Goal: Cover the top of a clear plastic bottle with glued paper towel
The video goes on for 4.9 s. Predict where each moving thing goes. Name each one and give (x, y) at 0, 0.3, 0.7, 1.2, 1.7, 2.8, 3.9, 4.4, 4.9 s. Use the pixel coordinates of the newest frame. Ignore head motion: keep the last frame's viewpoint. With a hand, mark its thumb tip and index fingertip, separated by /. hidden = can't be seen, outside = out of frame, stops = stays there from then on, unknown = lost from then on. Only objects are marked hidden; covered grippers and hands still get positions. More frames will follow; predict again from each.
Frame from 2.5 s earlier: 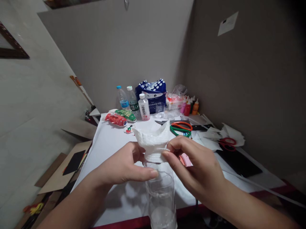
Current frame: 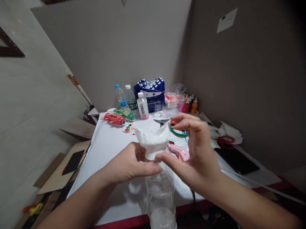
clear plastic bottle with paper towel top: (159, 177) (159, 179) (159, 179) (159, 178) (160, 178) (142, 167) (139, 167) (138, 167) (136, 170)
left hand: (164, 165)/(169, 147) (162, 166)/(171, 147) (165, 168)/(170, 144) (166, 169)/(170, 148) (162, 172)/(171, 149) (140, 129)/(149, 133) (137, 128)/(147, 131) (137, 127)/(147, 131) (138, 129)/(147, 135)
right hand: (162, 150)/(178, 129) (172, 139)/(174, 127) (164, 150)/(165, 152) (169, 151)/(168, 153) (182, 125)/(182, 129) (229, 145)/(231, 151) unknown

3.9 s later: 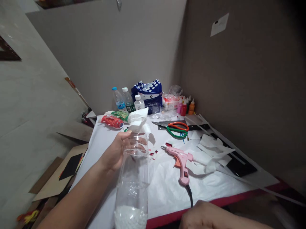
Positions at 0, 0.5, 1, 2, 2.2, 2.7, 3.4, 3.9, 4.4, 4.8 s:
clear plastic bottle with paper towel top: (134, 173) (134, 173) (131, 176) (134, 177) (139, 177) (146, 173) (150, 175) (151, 175) (147, 175) (146, 176)
small red-handled scissors: hidden hidden hidden hidden (187, 184) (173, 179) (166, 179) (166, 183) (161, 185) (162, 184)
left hand: (133, 132)/(143, 135) (133, 132)/(143, 135) (133, 134)/(143, 139) (135, 134)/(143, 140) (139, 139)/(145, 142) (149, 153)/(148, 145) (156, 160)/(151, 150) (148, 145)/(153, 148) (142, 145)/(149, 136) (145, 146)/(149, 138)

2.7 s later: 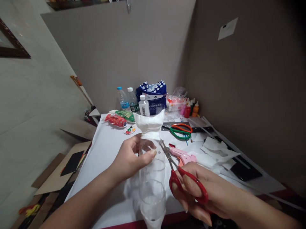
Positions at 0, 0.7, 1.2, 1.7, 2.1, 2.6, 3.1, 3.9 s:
small red-handled scissors: (182, 176) (174, 176) (173, 179) (170, 181) (170, 181) (173, 184) (171, 180) (188, 192)
left hand: (156, 151)/(154, 144) (162, 159)/(156, 148) (155, 143)/(159, 147) (150, 143)/(155, 135) (153, 143)/(156, 136) (154, 146)/(157, 136) (153, 147)/(154, 138) (157, 155)/(157, 145)
right hand: (178, 174)/(184, 207) (170, 179)/(176, 201) (165, 182)/(175, 206) (160, 192)/(178, 209) (161, 193)/(180, 209) (161, 197)/(182, 216) (159, 194)/(180, 212) (180, 204)/(193, 210)

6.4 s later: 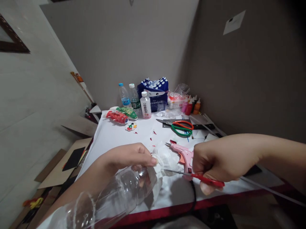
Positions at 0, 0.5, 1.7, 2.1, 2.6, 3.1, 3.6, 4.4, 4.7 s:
small red-handled scissors: (196, 177) (201, 182) (193, 179) (192, 177) stops
left hand: (160, 165)/(148, 180) (161, 167)/(141, 173) (158, 166)/(144, 177) (157, 166)/(143, 177) (157, 168)/(143, 177) (157, 168)/(144, 178) (158, 173)/(145, 177) (156, 176)/(145, 181) (156, 175)/(142, 178)
right hand: (208, 196)/(223, 190) (213, 207)/(229, 196) (206, 201)/(217, 193) (204, 199)/(215, 191) (208, 204)/(214, 190) (203, 200)/(213, 192) (209, 205)/(214, 190) (208, 206)/(209, 190) (209, 208)/(211, 189)

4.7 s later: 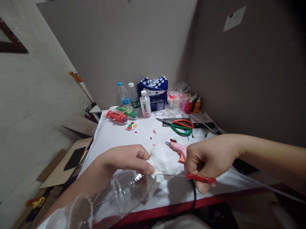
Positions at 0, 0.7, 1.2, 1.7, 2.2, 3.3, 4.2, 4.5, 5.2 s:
small red-handled scissors: (190, 177) (197, 182) (190, 178) (189, 177) (188, 177) (186, 179) (186, 178) (186, 179) (184, 178)
left hand: (155, 174)/(141, 177) (155, 175)/(142, 180) (155, 176)/(141, 180) (154, 175)/(146, 175) (153, 175)/(140, 177) (154, 178)/(141, 176) (155, 171)/(145, 179) (155, 169)/(144, 178) (153, 165)/(142, 177)
right hand: (208, 206)/(210, 188) (218, 212)/(222, 194) (207, 201)/(211, 189) (200, 202)/(208, 188) (198, 198)/(207, 191) (200, 202)/(206, 191) (199, 199)/(204, 192) (199, 200)/(204, 194) (197, 190)/(204, 189)

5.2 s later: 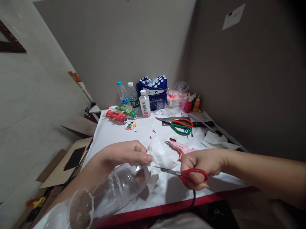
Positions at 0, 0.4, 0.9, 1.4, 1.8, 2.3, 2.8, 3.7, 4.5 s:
small red-handled scissors: (183, 175) (182, 176) (181, 177) (186, 183) (195, 178) (188, 176) (188, 175) (186, 173) (193, 174)
left hand: (152, 163)/(141, 175) (152, 164)/(142, 173) (153, 166)/(143, 174) (153, 169)/(143, 177) (153, 168)/(143, 177) (155, 169)/(143, 177) (155, 168)/(144, 174) (154, 169)/(143, 169) (155, 170)/(143, 173)
right hand: (195, 186)/(203, 186) (196, 188)/(201, 188) (197, 190)/(199, 189) (199, 212)/(201, 200) (213, 209)/(218, 196) (205, 205)/(209, 192) (205, 206)/(210, 184) (198, 189)/(200, 189) (211, 195)/(217, 189)

